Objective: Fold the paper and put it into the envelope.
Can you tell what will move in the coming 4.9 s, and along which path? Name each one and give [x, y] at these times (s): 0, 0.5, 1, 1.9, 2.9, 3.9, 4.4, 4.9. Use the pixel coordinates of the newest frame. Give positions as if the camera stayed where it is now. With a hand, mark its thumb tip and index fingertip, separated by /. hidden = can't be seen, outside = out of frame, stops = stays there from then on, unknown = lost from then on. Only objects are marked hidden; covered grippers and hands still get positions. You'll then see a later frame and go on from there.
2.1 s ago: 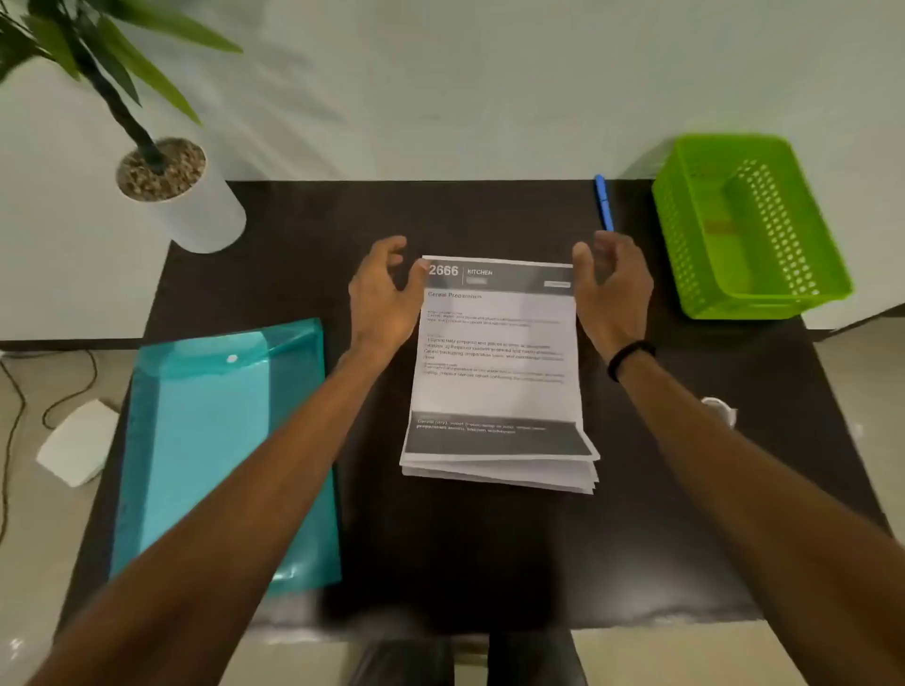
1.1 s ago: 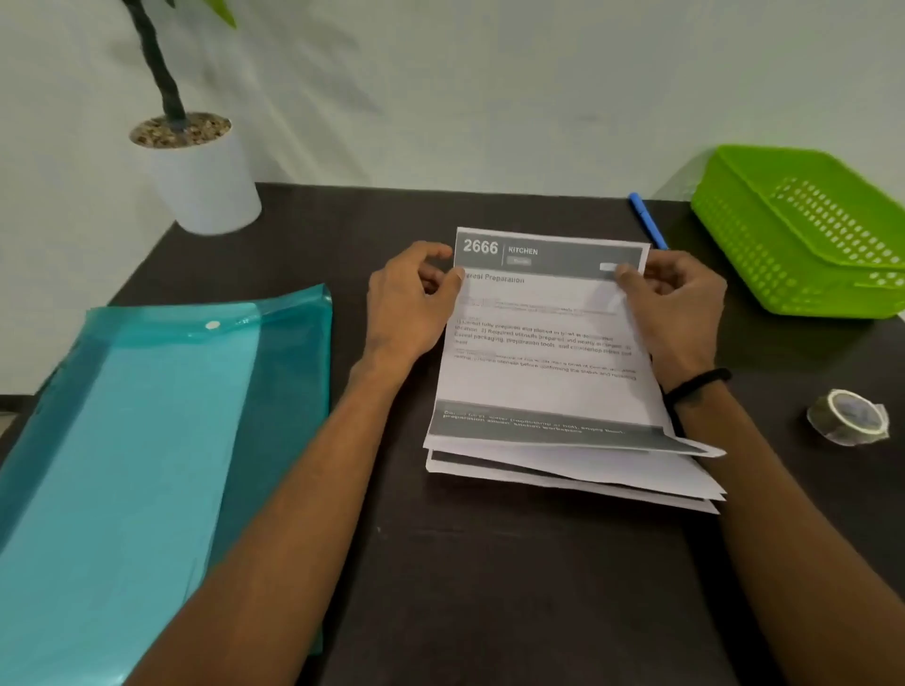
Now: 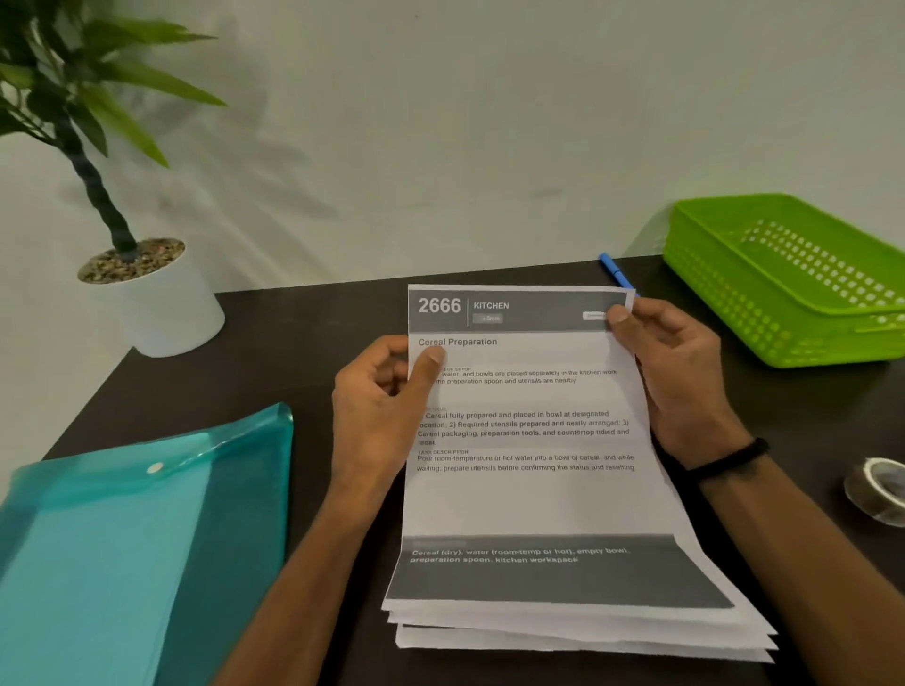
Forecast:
printed paper sheet with gray bands: [530, 441] [520, 430] [526, 412] [525, 447] [537, 451] [539, 423] [517, 421] [512, 421]
left hand: [435, 353]/[430, 347] [412, 350]/[415, 343] [429, 359]/[421, 346] [393, 355]/[423, 352] [488, 354]/[472, 319] [444, 354]/[435, 351] [402, 339]/[403, 341] [385, 326]/[384, 321]
right hand: [612, 314]/[615, 306] [585, 338]/[589, 317] [581, 337]/[586, 322] [600, 338]/[584, 331] [546, 357]/[551, 341] [571, 344]/[578, 339] [603, 326]/[606, 319] [574, 342]/[597, 299]

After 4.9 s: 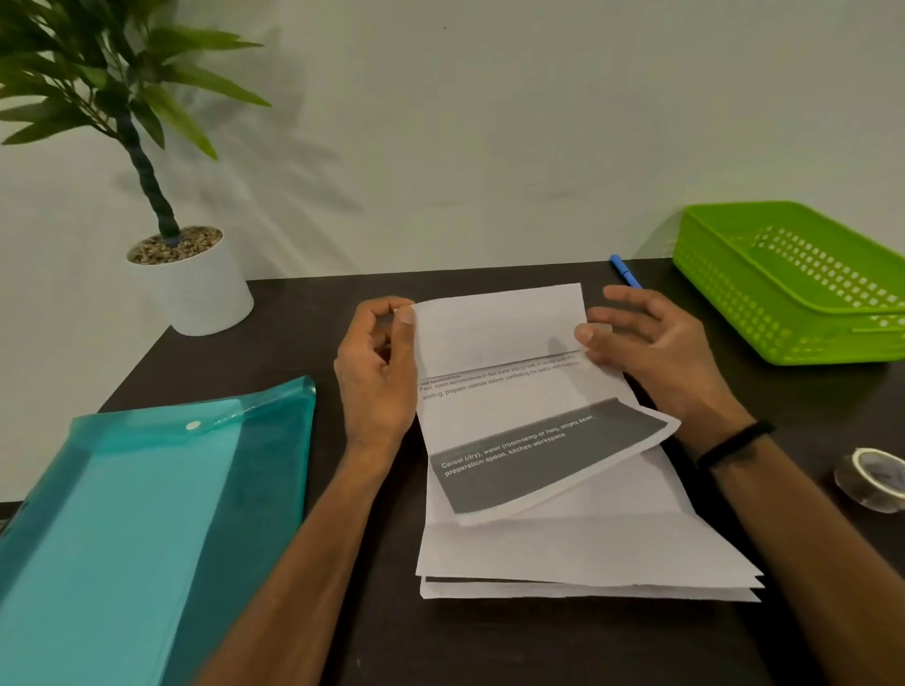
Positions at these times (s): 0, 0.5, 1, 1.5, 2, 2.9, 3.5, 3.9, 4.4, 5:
printed paper sheet with gray bands: [520, 396] [532, 378] [564, 382] [574, 455] [604, 478] outside [572, 560] [578, 433] [536, 450] [559, 448]
left hand: [406, 309]/[405, 305] [437, 314]/[420, 311] [456, 384]/[458, 364] [442, 403]/[471, 406] [530, 382]/[524, 343] [865, 530]/[776, 461] [477, 413]/[455, 396] [417, 348]/[419, 349] [441, 428]/[440, 410] [444, 446]/[447, 426]
right hand: [581, 330]/[605, 292] [595, 329]/[607, 309] [665, 376]/[675, 362] [675, 411]/[671, 402] [723, 419]/[721, 425] [767, 527]/[792, 547] [674, 441]/[689, 455] [684, 338]/[696, 349] [622, 434]/[621, 411] [660, 425]/[627, 400]

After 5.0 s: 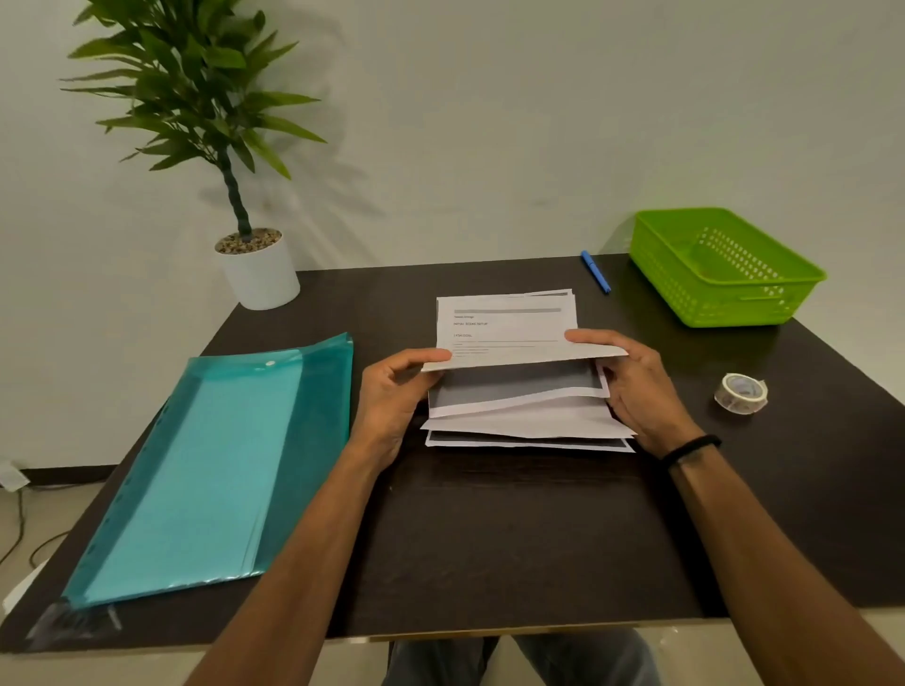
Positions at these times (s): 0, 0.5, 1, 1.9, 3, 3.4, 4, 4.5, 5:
printed paper sheet with gray bands: [520, 371] [501, 377] [514, 379] [517, 378] [600, 339] [680, 382] [637, 381] [617, 371] [616, 363]
stack of printed papers: [509, 325] [509, 325] [509, 325] [509, 325] [509, 325] [517, 359] [476, 308] [473, 296] [465, 299]
left hand: [444, 367]/[446, 355] [434, 370]/[438, 355] [500, 334]/[491, 319] [462, 345]/[455, 345] [531, 417]/[514, 386] [524, 432]/[524, 425] [491, 356]/[490, 355] [507, 367]/[495, 338] [466, 469]/[464, 435]
right hand: [591, 359]/[567, 340] [556, 371]/[556, 352] [574, 364]/[573, 350] [592, 354]/[591, 340] [685, 378]/[697, 379] [735, 427]/[736, 419] [658, 422]/[671, 412] [637, 419]/[651, 409] [477, 439]/[482, 445]

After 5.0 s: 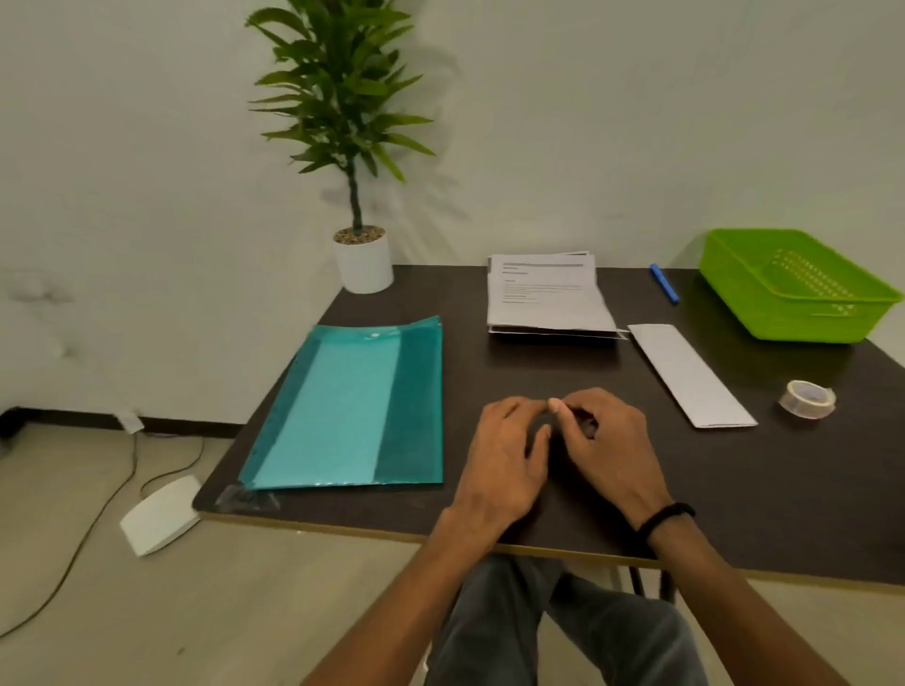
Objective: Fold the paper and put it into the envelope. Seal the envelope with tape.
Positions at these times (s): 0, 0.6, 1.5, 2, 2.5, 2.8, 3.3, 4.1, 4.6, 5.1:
teal plastic folder: [356, 405] [358, 413] [362, 442] [378, 448] [376, 449] [374, 448] [373, 447] [364, 420] stops
white envelope: hidden hidden hidden [359, 452] [362, 456] [368, 426] [384, 289] [505, 246] [577, 200] [524, 390]
left hand: [546, 427]/[544, 402] [388, 403]/[364, 377] [394, 422]/[373, 402] [355, 349]/[346, 316] [349, 350]/[339, 309] [331, 345]/[328, 310] [340, 354]/[356, 336] [431, 249]/[440, 267] [539, 239]/[561, 210] [601, 437]/[574, 323]
right hand: [556, 404]/[559, 411] [392, 392]/[397, 399] [389, 370]/[396, 315] [419, 347]/[421, 364] [411, 348]/[408, 352] [420, 320]/[412, 324] [447, 204]/[447, 208] [604, 137]/[605, 142] [669, 169]/[649, 191] [622, 367]/[622, 356]

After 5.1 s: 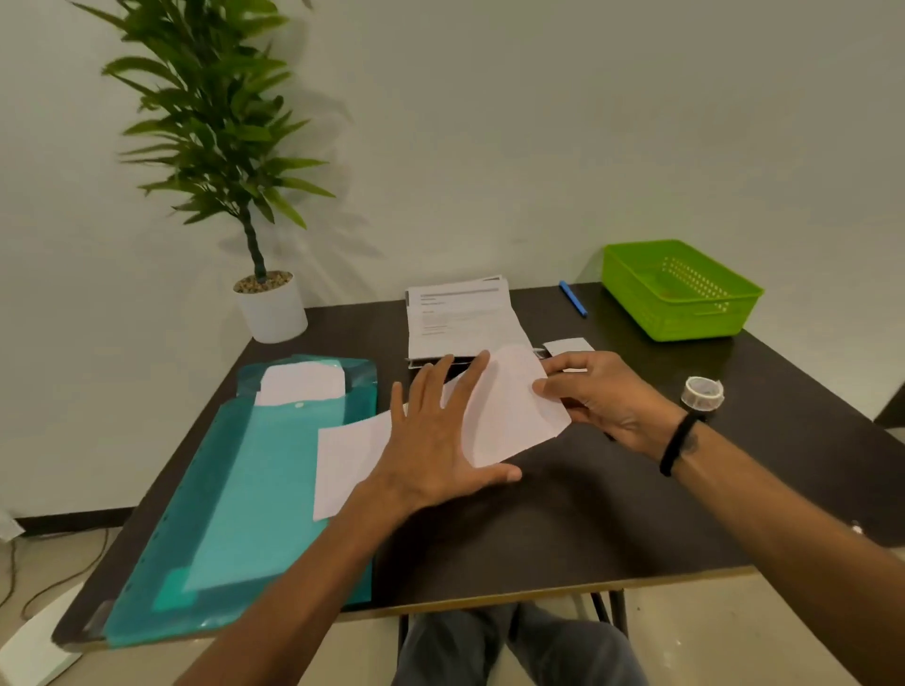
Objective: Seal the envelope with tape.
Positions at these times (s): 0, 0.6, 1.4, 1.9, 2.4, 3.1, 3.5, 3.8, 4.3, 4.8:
white envelope: [441, 429] [432, 439] [437, 437] [445, 428] [457, 398] [477, 404] [470, 407] [457, 393] [448, 379] [464, 376]
left hand: [523, 465]/[482, 353] [517, 467]/[482, 372] [521, 469]/[488, 370] [517, 470]/[503, 367] [440, 448]/[460, 341] [479, 456]/[475, 345] [480, 459]/[480, 348] [471, 444]/[480, 345] [478, 424]/[484, 335] [482, 424]/[495, 335]
right hand: [534, 389]/[534, 378] [520, 410]/[519, 388] [525, 418]/[515, 395] [523, 417]/[514, 387] [528, 409]/[523, 384] [529, 410]/[532, 379] [525, 407]/[534, 377] [536, 391]/[572, 358] [546, 373]/[538, 368] [545, 383]/[552, 378]

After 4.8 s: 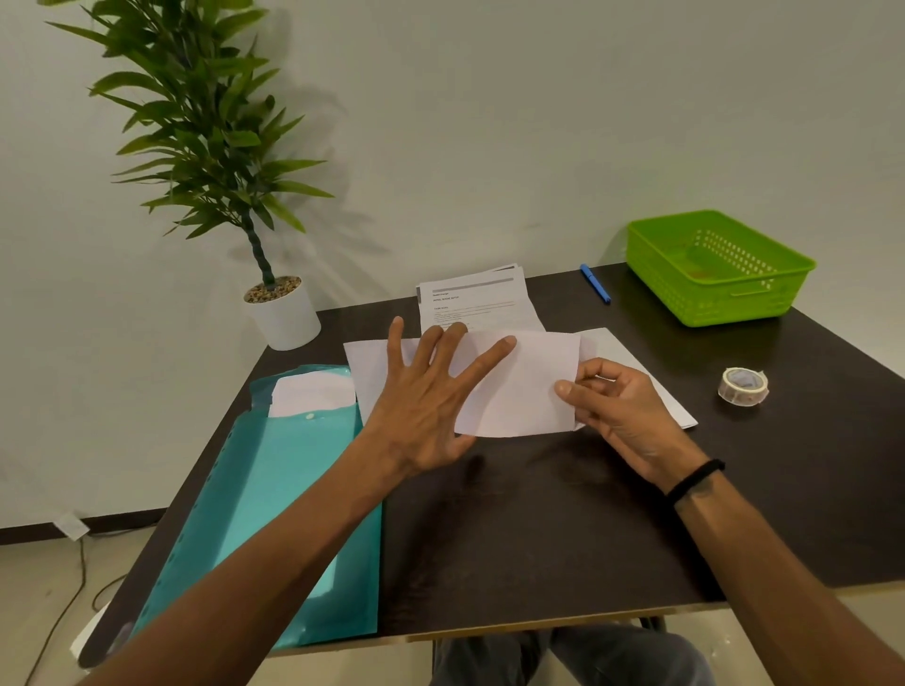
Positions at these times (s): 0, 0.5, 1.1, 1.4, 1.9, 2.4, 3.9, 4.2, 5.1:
printed paper sheet with gray bands: [633, 368] [633, 368] [633, 368] [633, 368] [613, 365] [610, 360] [572, 377] [568, 377] [555, 380]
white envelope: [470, 383] [464, 389] [458, 393] [443, 386] [408, 393] [404, 394] [384, 395] [387, 394] [397, 398]
left hand: [493, 432]/[501, 336] [520, 450]/[542, 356] [538, 449]/[558, 352] [515, 425]/[525, 333] [469, 422]/[471, 339] [464, 412]/[458, 337] [464, 406]/[440, 332] [467, 409]/[448, 334] [475, 416]/[459, 342]
right hand: [558, 386]/[567, 380] [544, 415]/[528, 375] [552, 407]/[520, 377] [589, 346]/[564, 353] [607, 394]/[661, 380] [628, 386]/[659, 367] [657, 374]/[649, 370] [639, 378]/[636, 370] [619, 370]/[639, 362]

